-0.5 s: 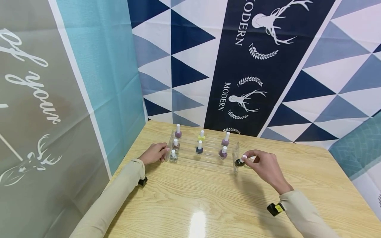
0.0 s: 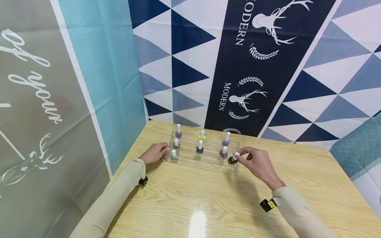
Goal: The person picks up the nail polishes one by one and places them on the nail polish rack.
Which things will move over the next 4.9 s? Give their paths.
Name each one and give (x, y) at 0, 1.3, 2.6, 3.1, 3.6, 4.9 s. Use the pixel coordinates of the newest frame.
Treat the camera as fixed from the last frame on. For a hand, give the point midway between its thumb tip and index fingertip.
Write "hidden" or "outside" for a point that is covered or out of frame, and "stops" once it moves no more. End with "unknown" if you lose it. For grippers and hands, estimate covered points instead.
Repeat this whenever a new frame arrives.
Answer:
black nail polish bottle: (233, 159) (216, 155) (202, 157) (200, 158) stops
right hand: (242, 156) (224, 152) (210, 154) (207, 154) (205, 156) (213, 154)

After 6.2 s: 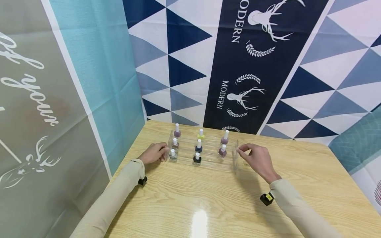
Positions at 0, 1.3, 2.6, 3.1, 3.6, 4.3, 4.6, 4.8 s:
right hand: (245, 150) (258, 155) (258, 157) (259, 156) (259, 155) (258, 154) stops

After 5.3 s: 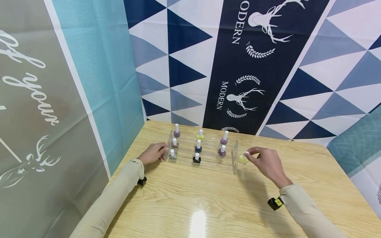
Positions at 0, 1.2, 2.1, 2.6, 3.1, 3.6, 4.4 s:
pale yellow nail polish bottle: (243, 158) (234, 157) (227, 157) (224, 159) (222, 161) stops
right hand: (252, 154) (242, 154) (236, 154) (232, 156) (230, 157) stops

